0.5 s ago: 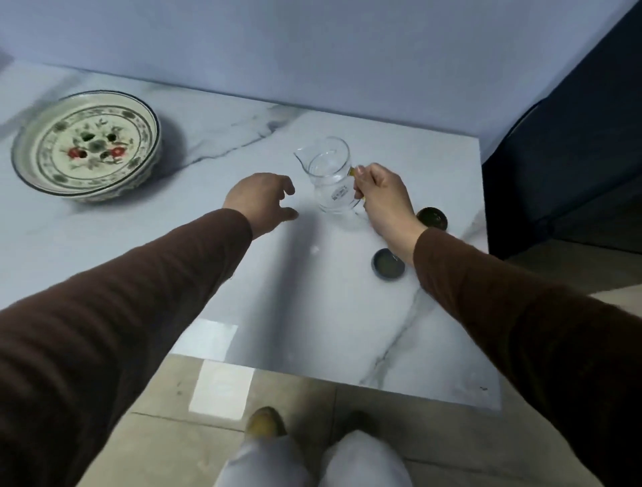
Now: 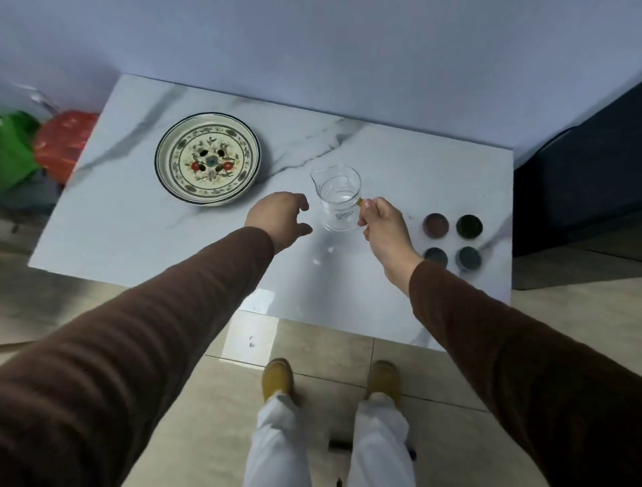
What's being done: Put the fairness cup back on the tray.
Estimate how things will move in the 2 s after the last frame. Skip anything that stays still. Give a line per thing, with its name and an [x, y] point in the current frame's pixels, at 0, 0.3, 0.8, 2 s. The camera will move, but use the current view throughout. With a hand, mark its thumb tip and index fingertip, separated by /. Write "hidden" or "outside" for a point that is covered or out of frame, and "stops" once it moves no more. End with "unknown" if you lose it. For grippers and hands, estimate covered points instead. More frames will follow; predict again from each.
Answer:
clear glass fairness cup: [338, 198] [301, 185] [220, 166] [194, 141]
left hand: [309, 227]/[303, 207] [271, 219]/[267, 199] [197, 196]/[196, 178] [175, 166]/[182, 159]
right hand: [367, 202]/[363, 221] [331, 189]/[326, 208] [244, 171]/[242, 191] [215, 148]/[208, 158]

